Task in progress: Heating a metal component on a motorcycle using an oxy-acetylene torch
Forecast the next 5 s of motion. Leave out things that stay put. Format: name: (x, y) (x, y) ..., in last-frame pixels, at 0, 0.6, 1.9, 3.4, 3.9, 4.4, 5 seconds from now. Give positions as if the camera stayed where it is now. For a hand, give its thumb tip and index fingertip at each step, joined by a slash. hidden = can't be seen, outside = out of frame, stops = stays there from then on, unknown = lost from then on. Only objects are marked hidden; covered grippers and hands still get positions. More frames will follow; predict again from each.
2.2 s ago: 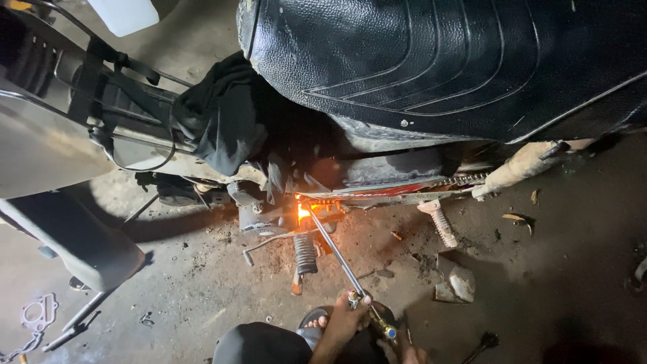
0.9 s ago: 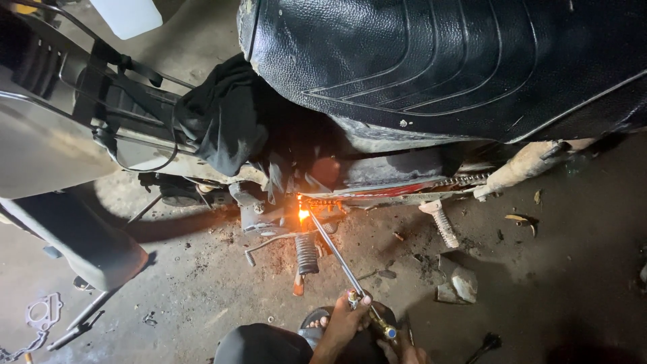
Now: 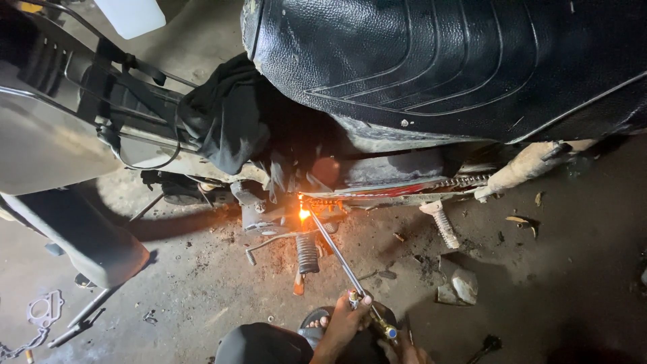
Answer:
right hand: (390, 330)/(386, 339) (379, 343)/(405, 314) (382, 343)/(392, 330) (381, 344)/(391, 335) (382, 344)/(392, 336) (383, 342)/(392, 337) (384, 344)/(394, 331)

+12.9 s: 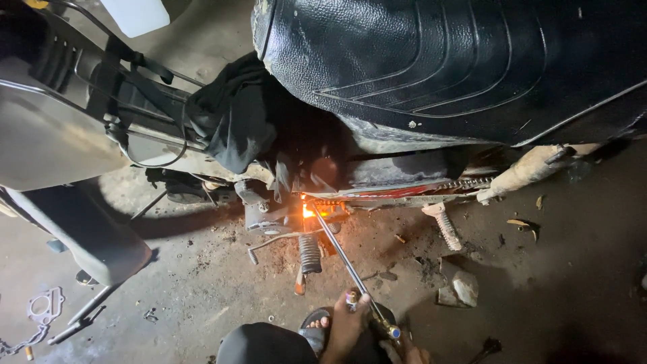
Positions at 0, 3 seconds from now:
left hand: (368, 295)/(368, 297) (339, 307)/(328, 292)
right hand: (382, 345)/(392, 330) (382, 351)/(402, 322)

